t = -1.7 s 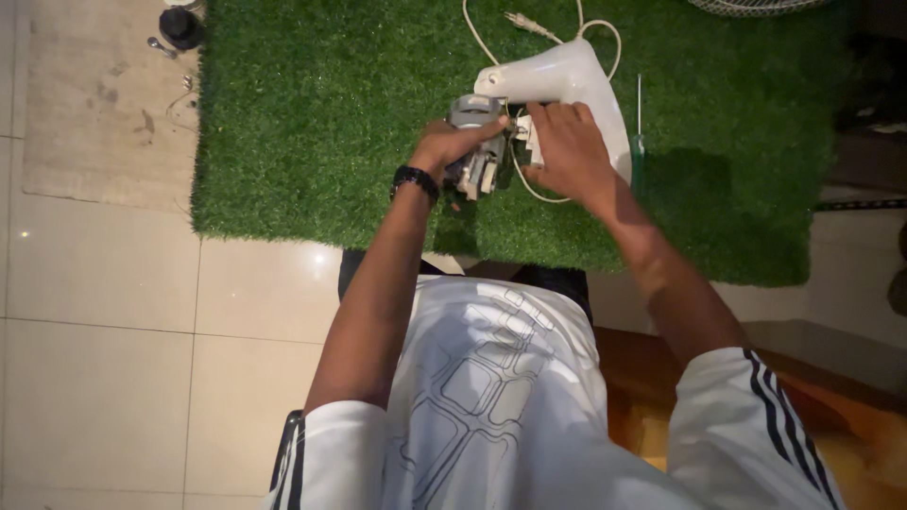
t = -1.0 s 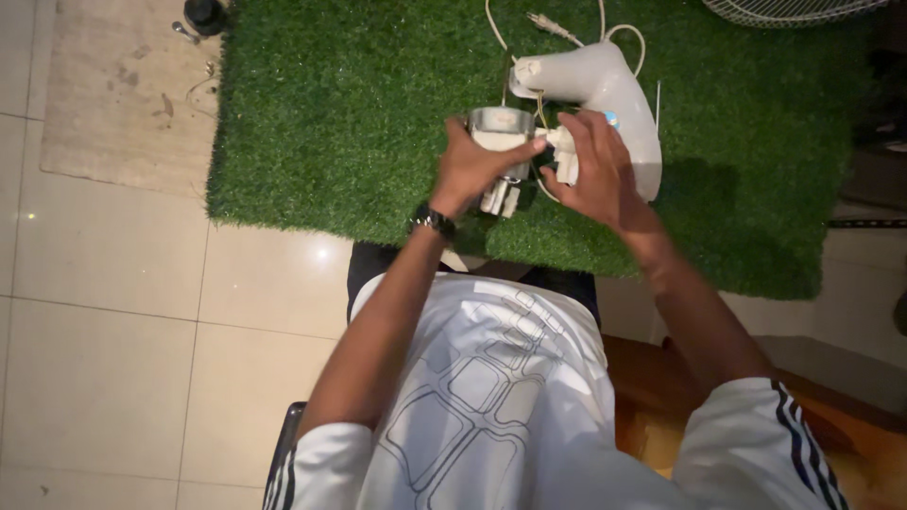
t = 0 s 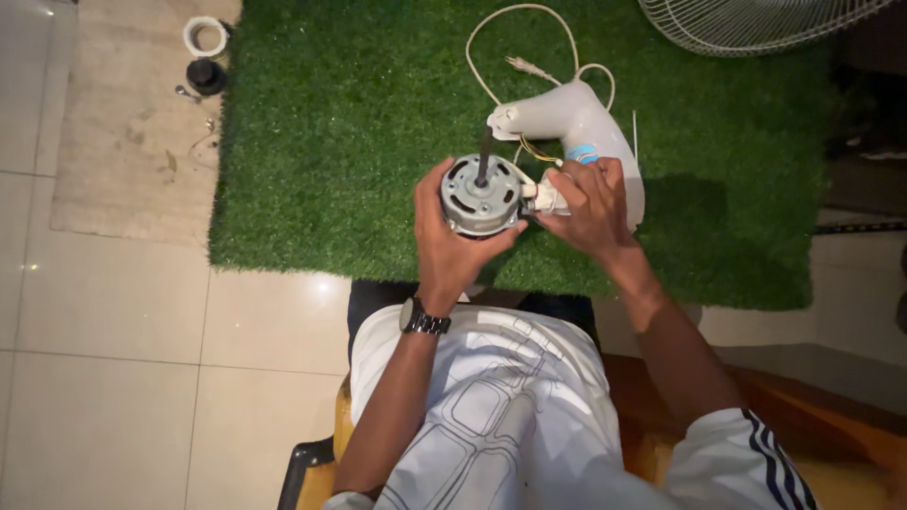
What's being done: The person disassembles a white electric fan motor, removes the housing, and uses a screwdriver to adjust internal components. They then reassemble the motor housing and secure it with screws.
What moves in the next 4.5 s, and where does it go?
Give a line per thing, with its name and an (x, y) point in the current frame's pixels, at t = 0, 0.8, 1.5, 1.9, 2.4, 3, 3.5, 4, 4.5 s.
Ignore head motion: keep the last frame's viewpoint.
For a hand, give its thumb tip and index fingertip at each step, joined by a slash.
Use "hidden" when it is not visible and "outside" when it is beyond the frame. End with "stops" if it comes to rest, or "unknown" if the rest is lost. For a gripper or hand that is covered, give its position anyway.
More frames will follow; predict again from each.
metal fan motor: (480, 195) (472, 204) (465, 209) (478, 212) (472, 203) (458, 201) (457, 207) stops
white plastic pivot bracket: (550, 197) (547, 202) (542, 203) (556, 206) (556, 204) (538, 189) (540, 191) (559, 179) (551, 179)
white fan housing with blue sticker: (588, 133) (593, 122) (588, 121) (587, 124) (580, 128) (569, 125) (585, 127) (615, 145) (617, 149)
left hand: (520, 226)/(451, 162) (516, 237)/(437, 176) (511, 241)/(434, 177) (520, 244)/(443, 183) (516, 238)/(440, 174) (504, 237)/(422, 173) (504, 245)/(419, 180) (498, 248)/(425, 177) (485, 241)/(430, 180)
right hand: (530, 208)/(555, 174) (524, 210)/(545, 185) (522, 213)/(544, 184) (532, 223)/(556, 185) (532, 232)/(560, 164) (544, 228)/(551, 159) (579, 166)/(538, 183) (559, 198)/(564, 138) (572, 197)/(552, 154)

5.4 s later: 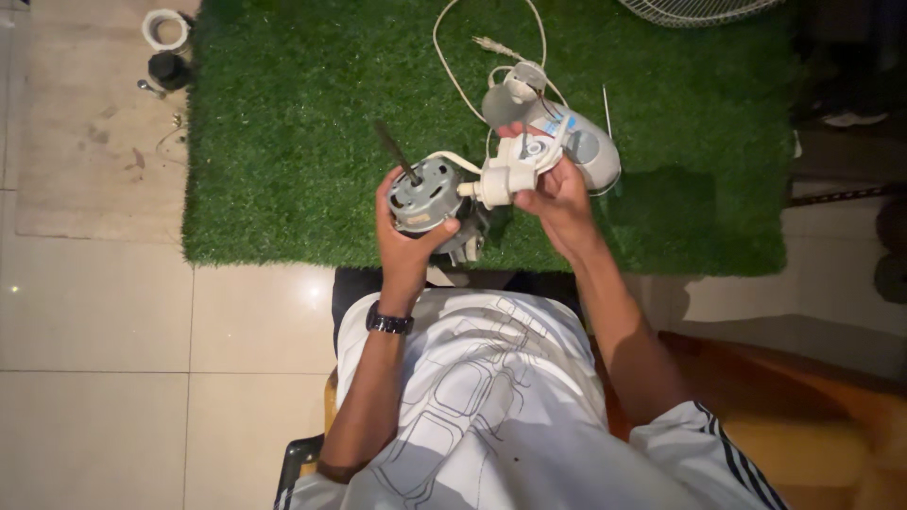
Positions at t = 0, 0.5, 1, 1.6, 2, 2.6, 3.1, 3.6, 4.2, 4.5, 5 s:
metal fan motor: (429, 201) (455, 200) (469, 167) (451, 189) (458, 197) (467, 195) (466, 198) (485, 182) (481, 177) (538, 179) (480, 172)
white plastic pivot bracket: (519, 164) (502, 123) (497, 107) (469, 123) (443, 140) (465, 142) (465, 141) (502, 122) (426, 116) (458, 155) (421, 162)
white fan housing with blue sticker: (570, 133) (570, 139) (512, 128) (539, 149) (546, 153) (545, 150) (545, 150) (545, 150) (549, 159) (559, 168) (526, 139)
green-handled screwdriver: (609, 116) (609, 116) (609, 116) (609, 116) (609, 116) (609, 116) (724, 229) (737, 291) (734, 282) (650, 240) (621, 195)
left hand: (457, 226)/(404, 170) (439, 189)/(438, 170) (418, 188)/(411, 179) (414, 187)/(404, 176) (455, 189)/(411, 145) (454, 183)/(423, 137) (447, 212)/(494, 196) (492, 194)/(518, 166) (484, 218)/(499, 148) (542, 227)/(520, 148) (499, 210)/(475, 148)
right hand: (515, 189)/(520, 130) (482, 133)/(504, 104) (474, 125)/(502, 86) (438, 152)/(469, 110) (436, 165)/(461, 102) (621, 192)/(641, 187) (710, 194)/(727, 191) (708, 225)/(728, 213) (661, 225)/(672, 212) (576, 232)/(605, 197) (555, 200)/(600, 139)

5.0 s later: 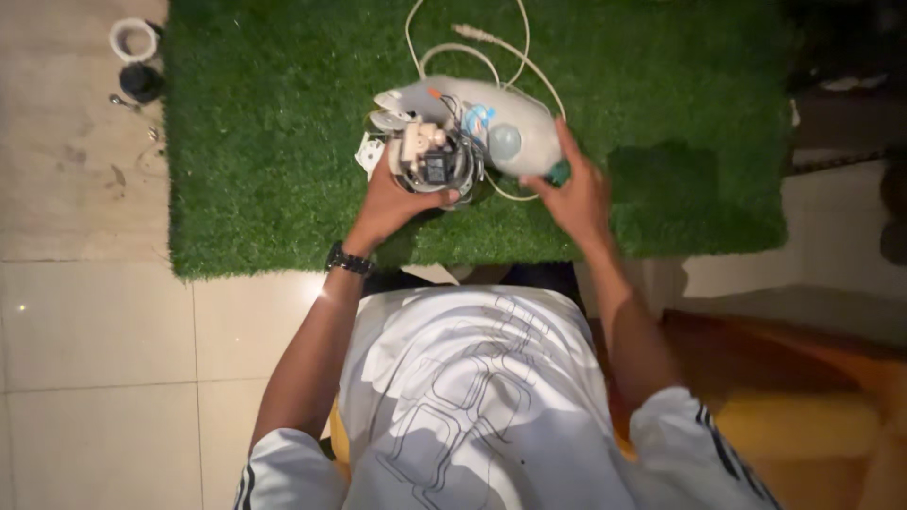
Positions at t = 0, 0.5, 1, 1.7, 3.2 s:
metal fan motor: (435, 160) (454, 182) (491, 154) (500, 154) (475, 157)
white plastic pivot bracket: (373, 153) (387, 139) (398, 142) (400, 144) (381, 159)
white fan housing with blue sticker: (482, 123) (493, 69) (477, 61) stops
green-handled screwdriver: (558, 174) (560, 104) (640, 107) (575, 77) (476, 103)
left hand: (455, 198)/(429, 136) (459, 224)/(445, 141) (511, 193)/(462, 132) (518, 189)/(467, 131) (502, 190)/(445, 142)
right hand: (520, 186)/(561, 120) (543, 116)/(573, 67) (659, 87)/(653, 112) (589, 31)/(586, 102) (579, 15)/(547, 17)

